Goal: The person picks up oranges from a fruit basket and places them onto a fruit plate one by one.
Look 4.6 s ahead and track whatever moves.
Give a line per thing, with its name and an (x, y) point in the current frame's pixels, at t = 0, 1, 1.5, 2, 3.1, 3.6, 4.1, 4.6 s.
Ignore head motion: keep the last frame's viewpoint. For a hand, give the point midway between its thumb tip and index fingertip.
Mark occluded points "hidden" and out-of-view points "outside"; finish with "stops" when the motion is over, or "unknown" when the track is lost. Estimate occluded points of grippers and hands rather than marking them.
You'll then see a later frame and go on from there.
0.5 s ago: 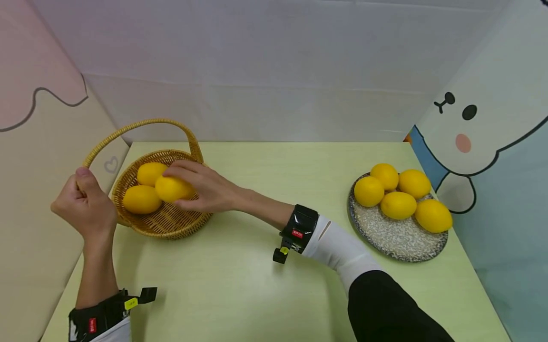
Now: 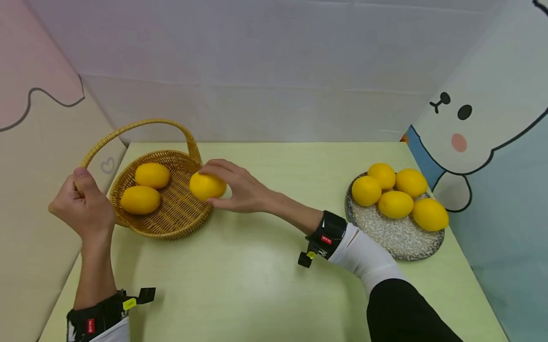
yellow lemon-shaped fruit: (208, 185) (300, 183) (337, 191) (366, 206) (363, 212) stops
right hand: (204, 188) (297, 185) (337, 194) (364, 209) (356, 216) (354, 215) (352, 212) (349, 199)

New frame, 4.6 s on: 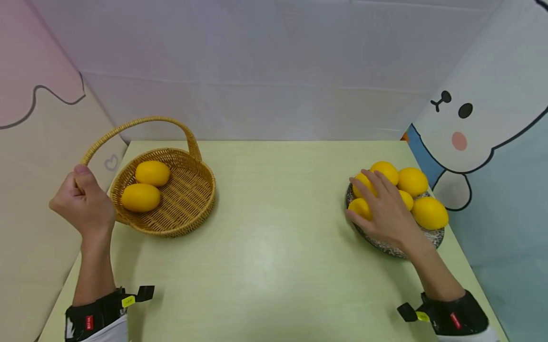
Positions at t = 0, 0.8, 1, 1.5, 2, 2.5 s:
right hand: (349, 197) (309, 190) (290, 188) (235, 190) (185, 192) (150, 195)

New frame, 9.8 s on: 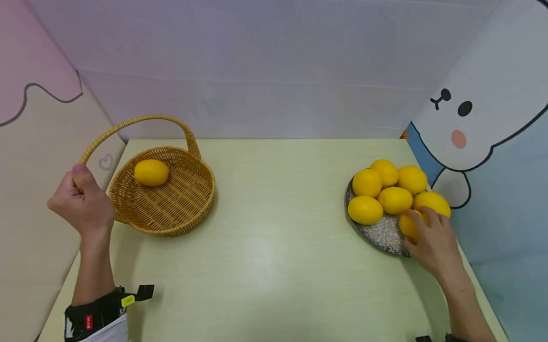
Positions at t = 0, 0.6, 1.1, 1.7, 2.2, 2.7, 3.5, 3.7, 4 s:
right hand: (405, 227) (408, 225) (402, 212) (384, 195) (328, 181) (260, 181) (183, 187) (170, 185) (150, 183)

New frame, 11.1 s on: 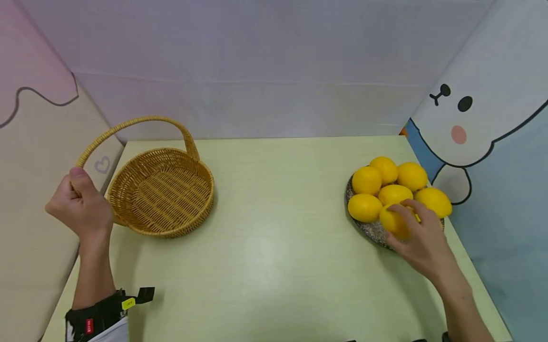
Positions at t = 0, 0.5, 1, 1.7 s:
right hand: (389, 225) (388, 228) (383, 230) (378, 219)

